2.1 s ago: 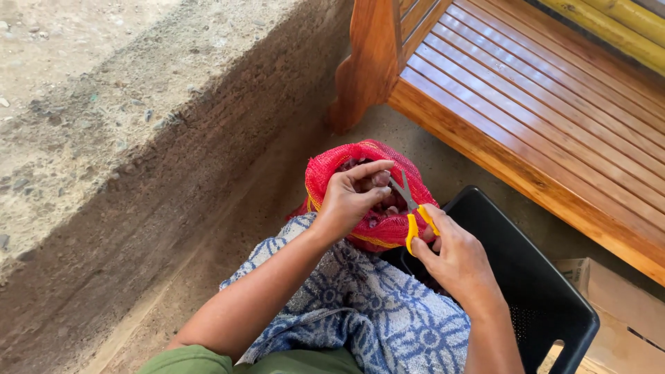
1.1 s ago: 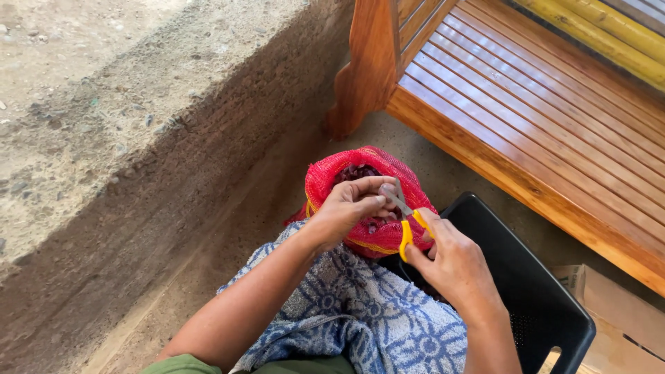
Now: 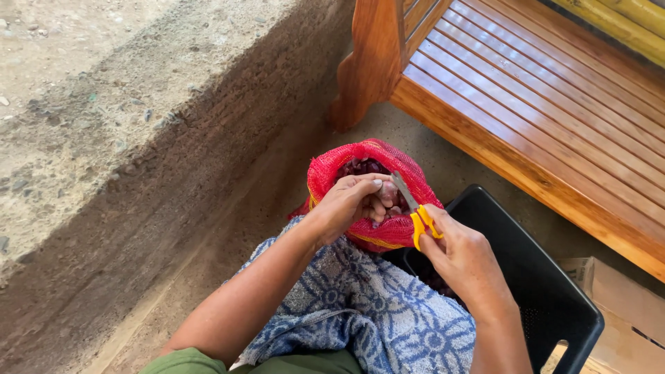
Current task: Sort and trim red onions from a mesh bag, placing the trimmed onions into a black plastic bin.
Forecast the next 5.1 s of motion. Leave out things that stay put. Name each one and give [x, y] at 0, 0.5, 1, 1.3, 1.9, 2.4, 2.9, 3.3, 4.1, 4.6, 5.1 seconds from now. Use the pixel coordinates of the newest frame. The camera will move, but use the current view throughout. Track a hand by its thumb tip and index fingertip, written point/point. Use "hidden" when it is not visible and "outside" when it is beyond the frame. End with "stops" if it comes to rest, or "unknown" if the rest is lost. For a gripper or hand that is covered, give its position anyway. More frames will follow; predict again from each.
yellow-handled scissors: [415, 210] [408, 214] [406, 216] [436, 200] [404, 208] [422, 199] [413, 202] [409, 201] [409, 202] [407, 194] [421, 184]
small red onion: [387, 190] [385, 193] [380, 193] [388, 184] [384, 176] [383, 181] [389, 189] [384, 189] [382, 190] [374, 188] [395, 198]
left hand: [380, 183]/[394, 186] [378, 181]/[389, 191] [380, 177]/[381, 200] [382, 175]/[390, 187] [370, 171]/[385, 160] [372, 171]/[390, 168] [380, 175]/[397, 177] [377, 177]/[388, 176] [373, 181]/[383, 178] [369, 176]/[379, 174] [389, 188]/[400, 185]
right hand: [417, 239]/[427, 205] [414, 242]/[421, 211] [410, 246]/[419, 211] [428, 233]/[435, 203] [404, 239]/[421, 201] [414, 231]/[438, 194] [409, 232]/[429, 194] [404, 233]/[423, 197] [404, 235]/[418, 203] [403, 217]/[393, 204] [394, 202]/[401, 185]

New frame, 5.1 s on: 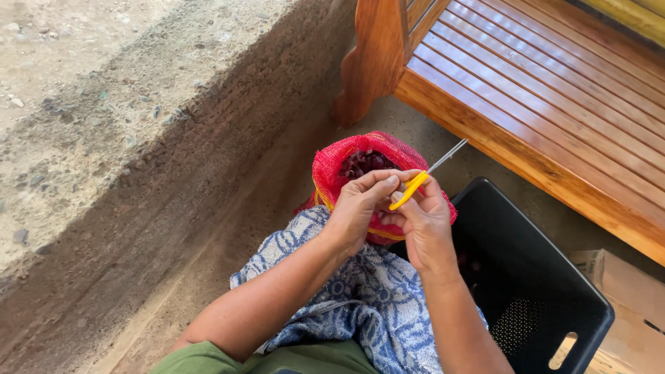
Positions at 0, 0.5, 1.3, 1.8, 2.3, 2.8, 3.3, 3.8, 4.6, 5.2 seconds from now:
yellow-handled scissors: [426, 173] [515, 214] [510, 272] [427, 159] [433, 185] [432, 190] [431, 197] [431, 198] [432, 191] [425, 158]
left hand: [394, 178]/[406, 175] [418, 189]/[427, 192] [372, 179]/[386, 172] [385, 164]/[384, 167] [392, 164]/[393, 164] [395, 164]/[395, 163] [410, 218]/[422, 203] [415, 205]/[415, 202] [382, 182]/[384, 177] [364, 231]/[365, 225]
right hand: [399, 193]/[406, 175] [481, 238]/[495, 216] [501, 285]/[503, 276] [423, 186]/[413, 168] [425, 205]/[422, 191] [424, 217]/[422, 200] [425, 224]/[424, 208] [425, 226]/[423, 208] [421, 219]/[427, 194] [412, 186]/[421, 163]

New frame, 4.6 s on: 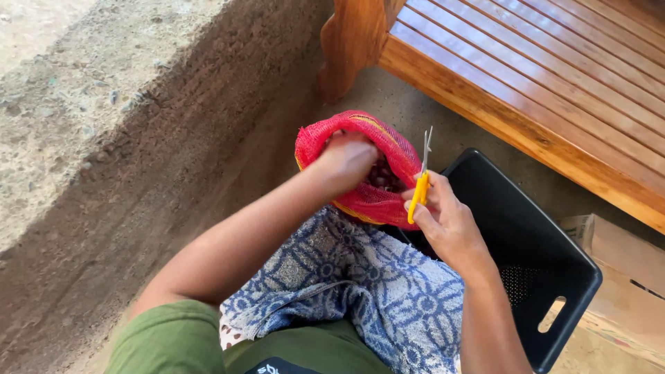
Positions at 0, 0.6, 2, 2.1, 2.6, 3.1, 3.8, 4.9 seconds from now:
yellow-handled scissors: [423, 175] [415, 139] [410, 175] [406, 186] [401, 189] [398, 194] stops
large red onion: hidden hidden [373, 163] [370, 165] [378, 175] [377, 180] stops
left hand: [372, 166]/[374, 161] [355, 219]/[356, 212] [360, 156]/[382, 144] [358, 155]/[380, 141] [367, 170]/[383, 152] [366, 178]/[382, 158] [367, 183]/[378, 163] [371, 186]/[375, 166]
right hand: [413, 205]/[418, 178] [402, 170]/[411, 145] [405, 210]/[412, 174] [402, 222]/[419, 180] [392, 232]/[419, 186] [391, 234]/[413, 189] [397, 235]/[413, 197] [403, 226]/[412, 198]

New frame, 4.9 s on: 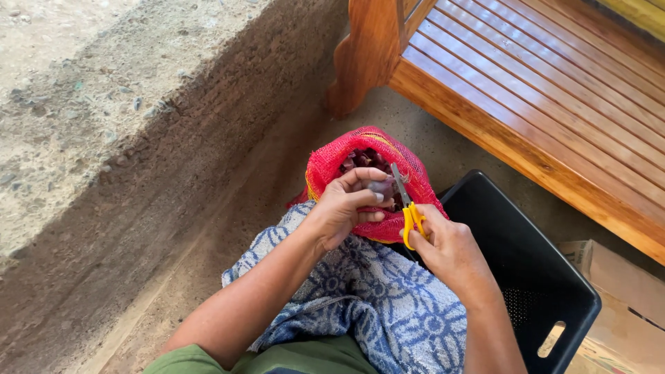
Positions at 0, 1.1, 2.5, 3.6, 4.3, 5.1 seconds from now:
large red onion: [380, 190] [377, 182] [374, 179] stops
left hand: [378, 195]/[382, 176] [382, 199]/[381, 165] [384, 196]/[375, 166] [379, 197]/[372, 155] [375, 193]/[370, 150] [377, 192]/[365, 152]
right hand: [407, 234]/[416, 208] [405, 237]/[418, 206] [396, 246]/[422, 204] [402, 245]/[424, 202] [395, 247]/[416, 209] [409, 245]/[432, 202]

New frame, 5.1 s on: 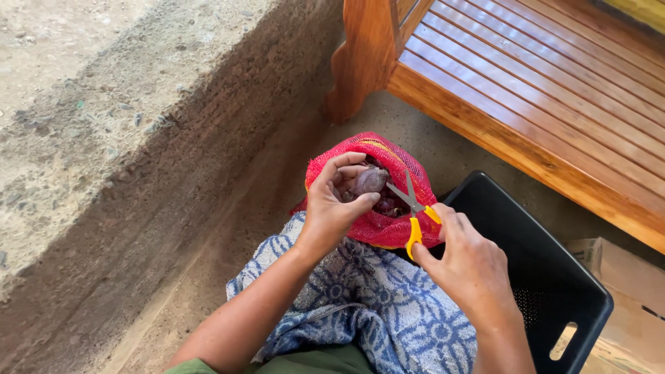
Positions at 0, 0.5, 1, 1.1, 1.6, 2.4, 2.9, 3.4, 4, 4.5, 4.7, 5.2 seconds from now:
yellow-handled scissors: [417, 209] [405, 206] [404, 207] [406, 204] [400, 206] [409, 185] [399, 196] [400, 198] [394, 204] [394, 207] [396, 203] [401, 206]
left hand: [376, 196]/[363, 156] [381, 201]/[371, 160] [379, 198]/[370, 164] [378, 198]/[369, 162] [372, 193]/[368, 164] [355, 170]/[375, 166] [363, 174]/[375, 165] [368, 174]/[375, 162] [368, 178]/[367, 156] stops
right hand: [412, 247]/[433, 203] [402, 244]/[422, 204] [404, 236]/[416, 208] [407, 236]/[416, 209] [401, 241]/[416, 207] [397, 220]/[409, 191] [390, 235]/[411, 192] [396, 229]/[408, 202] [385, 243]/[405, 201] [389, 242]/[410, 206] [386, 238]/[409, 203] [400, 233]/[394, 216]

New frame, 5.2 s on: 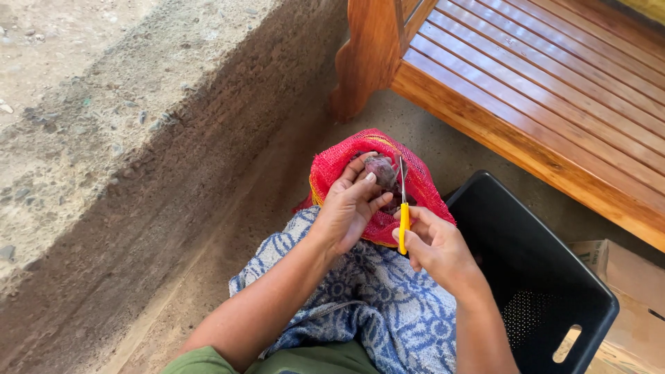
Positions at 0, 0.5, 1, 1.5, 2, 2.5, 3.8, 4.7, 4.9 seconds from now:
yellow-handled scissors: [404, 204] [404, 200] [414, 200] [398, 195] [398, 197] [400, 203] [425, 189] [403, 200] [401, 197]
large red onion: [380, 172] [381, 173] [373, 159] [382, 160] [379, 161] [376, 154] [378, 158] [382, 173] [381, 172]
left hand: [372, 176]/[373, 156] [376, 179]/[373, 158] [362, 164]/[366, 143] [378, 171]/[372, 144] [379, 175]/[372, 147] [373, 165]/[365, 139] [373, 166]/[377, 133] [371, 166]/[389, 149] [376, 168]/[390, 149]
right hand: [403, 231]/[398, 214] [398, 233]/[414, 204] [405, 230]/[399, 218] [385, 231]/[416, 192] [393, 224]/[396, 205] [385, 239]/[413, 196] [413, 230]/[436, 194] [394, 235]/[419, 193] [393, 235]/[415, 194]

